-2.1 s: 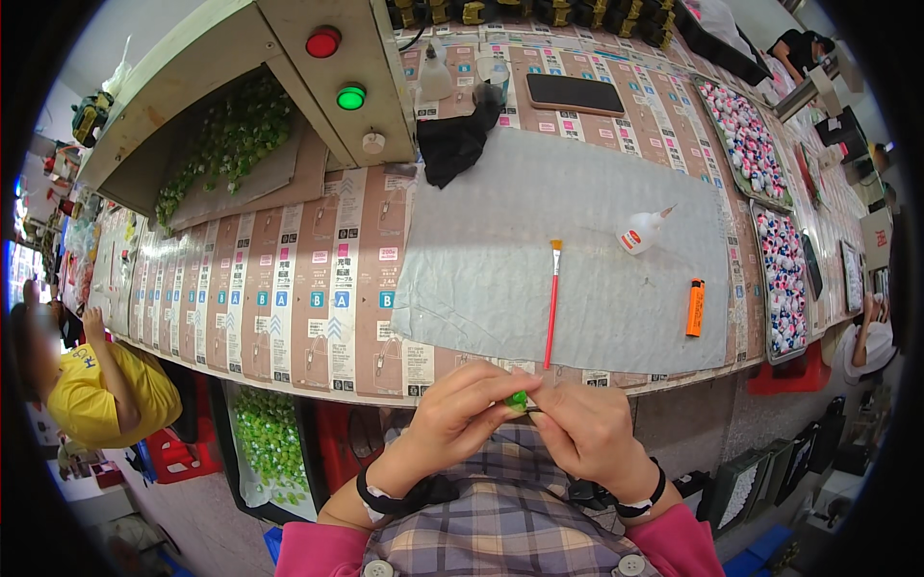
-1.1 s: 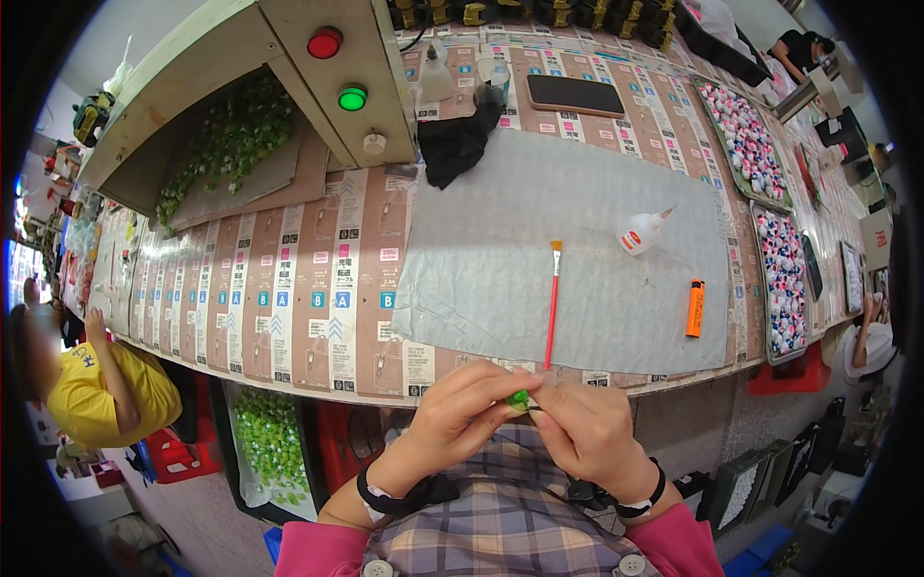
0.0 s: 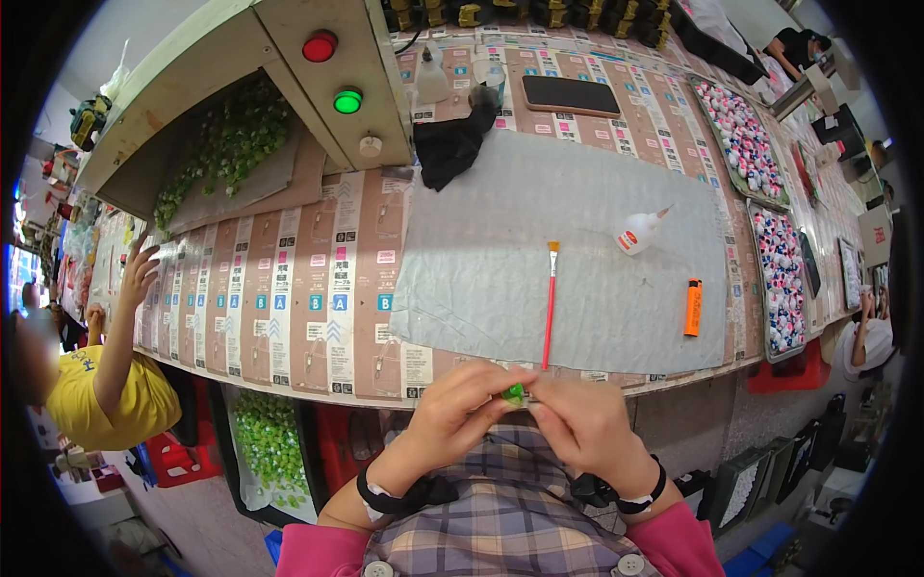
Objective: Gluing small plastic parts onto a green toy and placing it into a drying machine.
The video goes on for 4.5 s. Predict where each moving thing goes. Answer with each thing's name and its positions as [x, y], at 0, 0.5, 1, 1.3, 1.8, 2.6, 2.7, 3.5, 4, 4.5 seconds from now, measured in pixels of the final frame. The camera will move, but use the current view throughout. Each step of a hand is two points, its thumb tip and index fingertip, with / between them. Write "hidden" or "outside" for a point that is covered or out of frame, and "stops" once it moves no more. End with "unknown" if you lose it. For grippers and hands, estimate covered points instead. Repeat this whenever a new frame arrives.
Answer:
small green and white toy figure: [514, 394] [488, 379] [492, 388] [504, 388] [510, 389] stops
pink and black utility knife: [533, 401] [634, 304] stops
red-handled paintbrush: [550, 306] [550, 306] [571, 315] [660, 376] [621, 417] [646, 385] [641, 388] [575, 319] [521, 294] [521, 294]
left hand: [509, 399]/[527, 370] [492, 388]/[500, 358] [501, 398]/[505, 369] [508, 395]/[517, 368] [510, 396]/[522, 364] [517, 404]/[524, 365] [516, 403]/[523, 365] [508, 396]/[501, 339] [505, 391]/[516, 343] [516, 396]/[521, 355]
right hand: [539, 402]/[529, 377] [569, 296]/[575, 255] [575, 302]/[565, 278] [602, 369]/[590, 365] [550, 397]/[551, 397] [580, 378]/[572, 384] [574, 381]/[566, 387] [591, 318]/[582, 292] [513, 398]/[528, 379] [520, 376]/[536, 353]

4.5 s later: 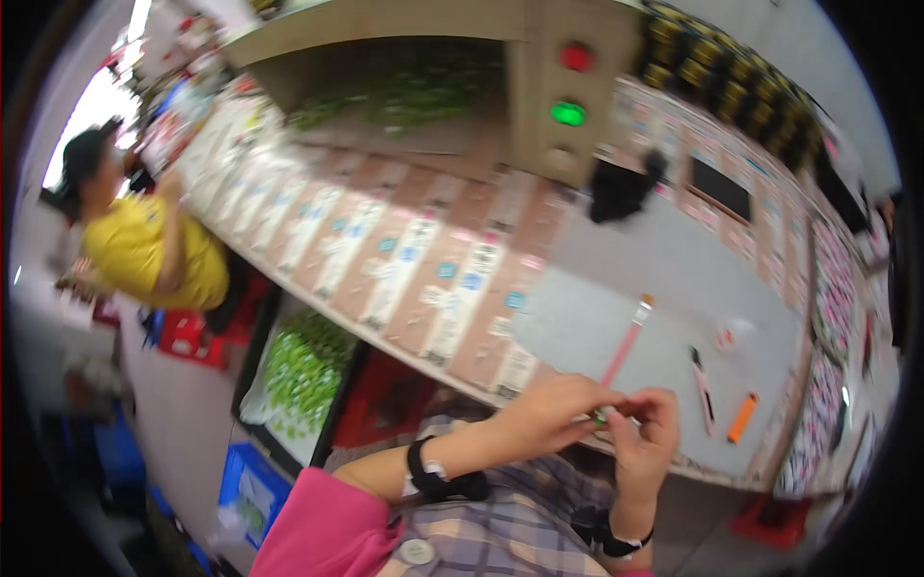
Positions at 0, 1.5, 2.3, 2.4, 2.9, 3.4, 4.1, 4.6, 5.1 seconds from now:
small green and white toy figure: hidden hidden [576, 332] [587, 363] [605, 394] [604, 402] [606, 406] stops
left hand: [597, 428]/[622, 395] [472, 87]/[471, 79] [553, 313]/[588, 315] [571, 346]/[603, 345] [589, 382]/[618, 376] [586, 402]/[609, 384] [587, 411]/[610, 388] [590, 410]/[606, 392] [593, 414]/[607, 399]
right hand: [608, 413]/[629, 399] [591, 402]/[593, 394] [598, 397]/[598, 392] [617, 403]/[621, 393] [606, 405]/[626, 385] [610, 411]/[626, 392] [612, 417]/[625, 394] [612, 419]/[621, 403] [619, 420]/[623, 409]

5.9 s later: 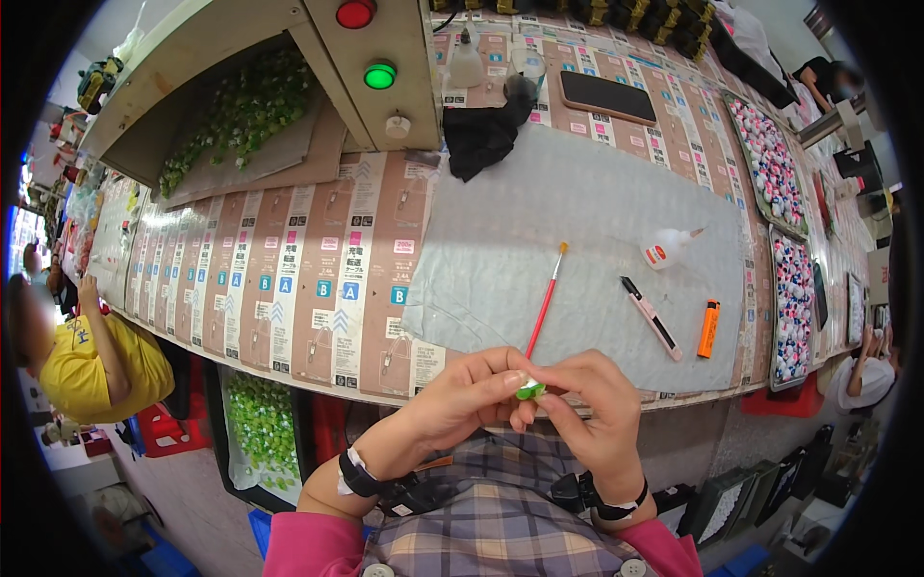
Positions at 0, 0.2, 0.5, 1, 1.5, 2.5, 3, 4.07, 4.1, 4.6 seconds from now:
left hand: [515, 372]/[535, 378] [519, 378]/[539, 379] [531, 402]/[540, 376] [527, 401]/[540, 375] [520, 390]/[533, 374] [531, 420]/[533, 370] [535, 419]/[533, 372] [529, 415]/[539, 366] stops
right hand: [543, 395]/[539, 366] [546, 396]/[542, 363] [549, 393]/[544, 364] [550, 395]/[546, 367] [550, 395]/[549, 368] [551, 395]/[552, 373] [553, 392]/[551, 375] [553, 393]/[553, 383] stops

